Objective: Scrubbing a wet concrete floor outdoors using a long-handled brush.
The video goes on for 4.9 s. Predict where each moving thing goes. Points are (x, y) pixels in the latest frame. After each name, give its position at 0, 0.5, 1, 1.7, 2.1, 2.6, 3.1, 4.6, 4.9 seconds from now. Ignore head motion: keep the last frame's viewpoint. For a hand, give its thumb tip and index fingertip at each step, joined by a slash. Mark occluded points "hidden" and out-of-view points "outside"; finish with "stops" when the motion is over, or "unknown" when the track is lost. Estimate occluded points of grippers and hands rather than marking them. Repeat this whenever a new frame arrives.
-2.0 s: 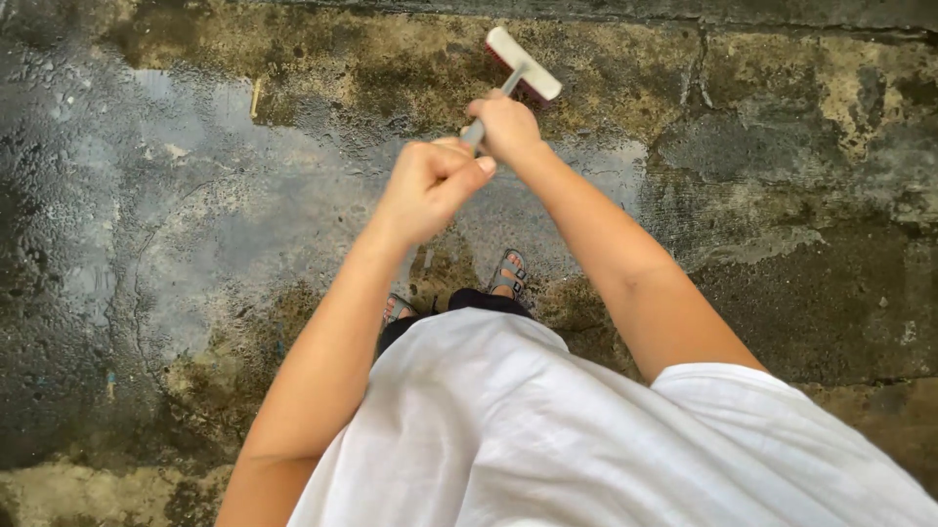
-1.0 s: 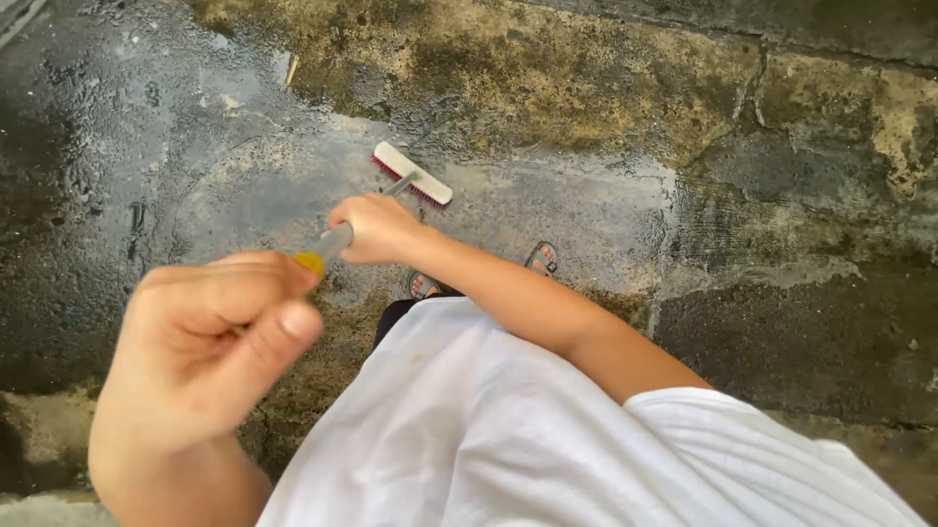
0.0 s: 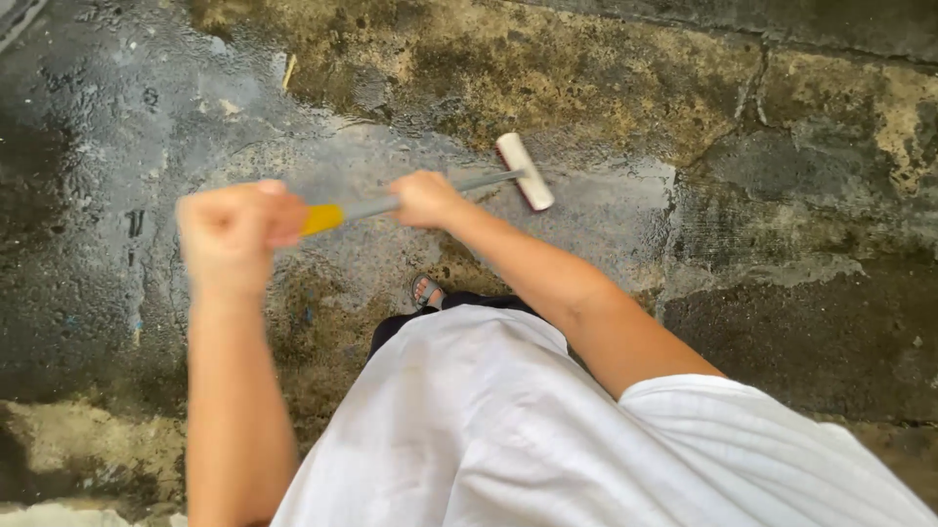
long-handled scrub brush: (457, 187) (321, 252) (610, 186) (215, 314) (266, 229) (445, 44) (376, 78) (142, 201) outside
left hand: (272, 187)/(273, 233) (269, 246)/(265, 330) (543, 208)/(505, 229) outside/(36, 448) (125, 326)/(127, 345) (355, 70)/(371, 81) (284, 127)/(286, 160) outside outside
right hand: (383, 220)/(395, 208) (313, 248)/(327, 246) (545, 203)/(549, 202) (252, 305)/(257, 297) (294, 228)/(307, 221) (427, 106)/(432, 99) (370, 138)/(374, 134) (171, 249)/(172, 242) outside

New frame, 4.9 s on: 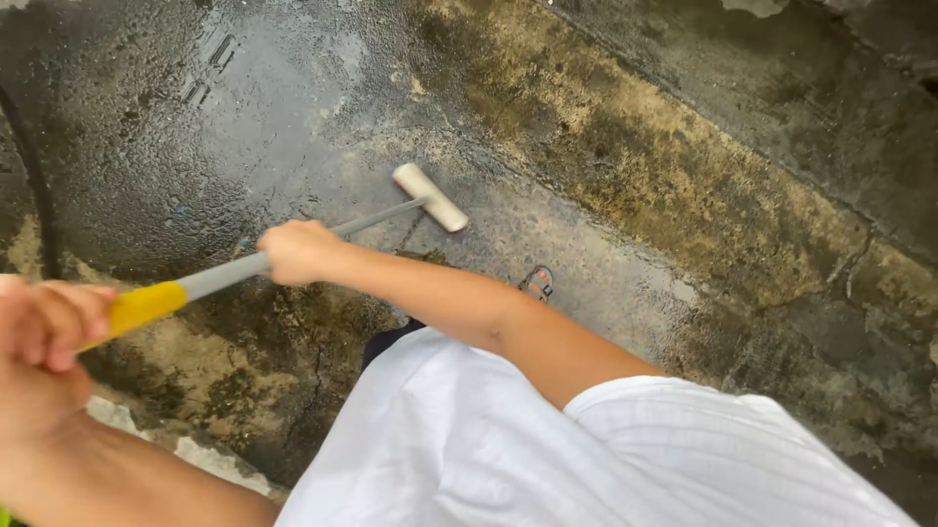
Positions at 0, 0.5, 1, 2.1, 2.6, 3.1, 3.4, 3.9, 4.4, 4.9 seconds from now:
long-handled scrub brush: (340, 231) (366, 220) (433, 233) (536, 53) (265, 144) (232, 242) (285, 277) (314, 260) (390, 265) (477, 243)
left hand: (24, 284)/(59, 346) (305, 214)/(313, 250) (259, 242)/(261, 274) (446, 69)/(432, 102) (226, 136)/(248, 198) (389, 162)/(380, 207) (383, 211)/(395, 238) (425, 181)/(421, 193) (556, 244)/(550, 246) (635, 222)/(628, 221)
right hand: (268, 276)/(270, 264) (372, 224)/(374, 219) (383, 255)/(383, 243) (490, 109)/(489, 103) (284, 202)/(288, 195) (288, 252)/(281, 257) (355, 260)/(334, 278) (392, 235)/(387, 239) (463, 248)/(465, 247) (562, 202)/(550, 200)

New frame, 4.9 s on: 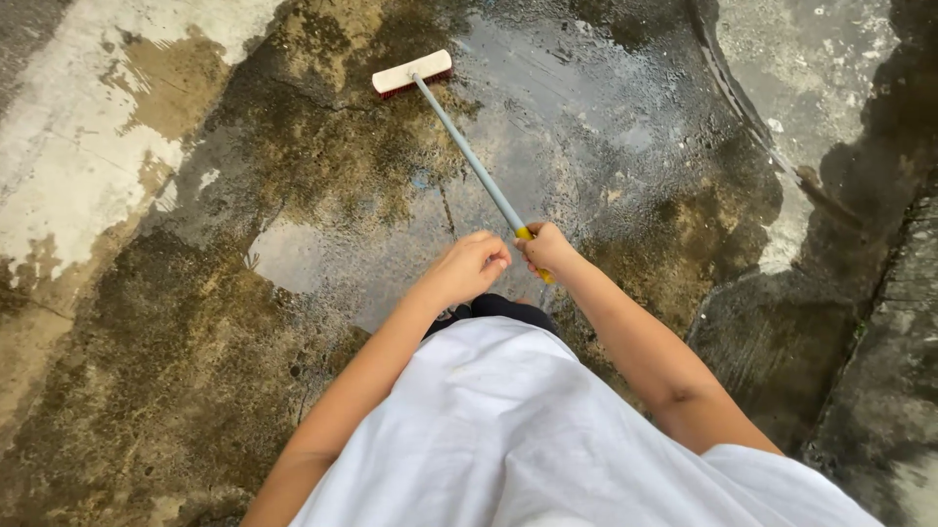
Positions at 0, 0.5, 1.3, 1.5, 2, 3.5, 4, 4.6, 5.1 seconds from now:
long-handled scrub brush: (472, 161) (553, 246) (637, 343) (615, 294) (548, 97) outside outside outside outside
left hand: (503, 265)/(503, 262) (610, 350)/(625, 331) (669, 429)/(679, 419) (634, 384)/(645, 372) (546, 282)/(559, 274) (518, 5)/outside outside outside outside
right hand: (514, 243)/(516, 237) (601, 344)/(598, 331) (712, 524)/(714, 486) (675, 440)/(676, 409) (574, 172)/(574, 161) outside (578, 42)/(577, 26) (468, 41)/(474, 25) outside

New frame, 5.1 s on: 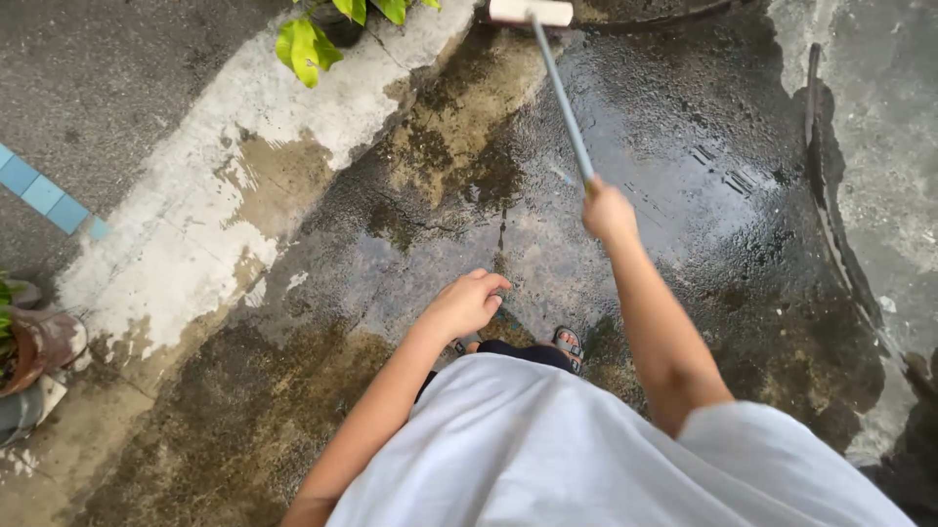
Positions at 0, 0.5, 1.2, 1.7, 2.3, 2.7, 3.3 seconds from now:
long-handled scrub brush: (563, 100) (545, 165) outside (586, 74) (572, 21) outside outside
left hand: (496, 299)/(507, 286) (518, 250)/(528, 242) (499, 144)/(504, 137) (545, 117)/(558, 112) (527, 91)/(534, 87) (555, 11)/(562, 4) (583, 20)/(589, 23)
right hand: (588, 192)/(589, 180) (574, 298)/(576, 271) outside (600, 196)/(612, 172) (554, 107)/(558, 104) outside (627, 107)/(636, 100)

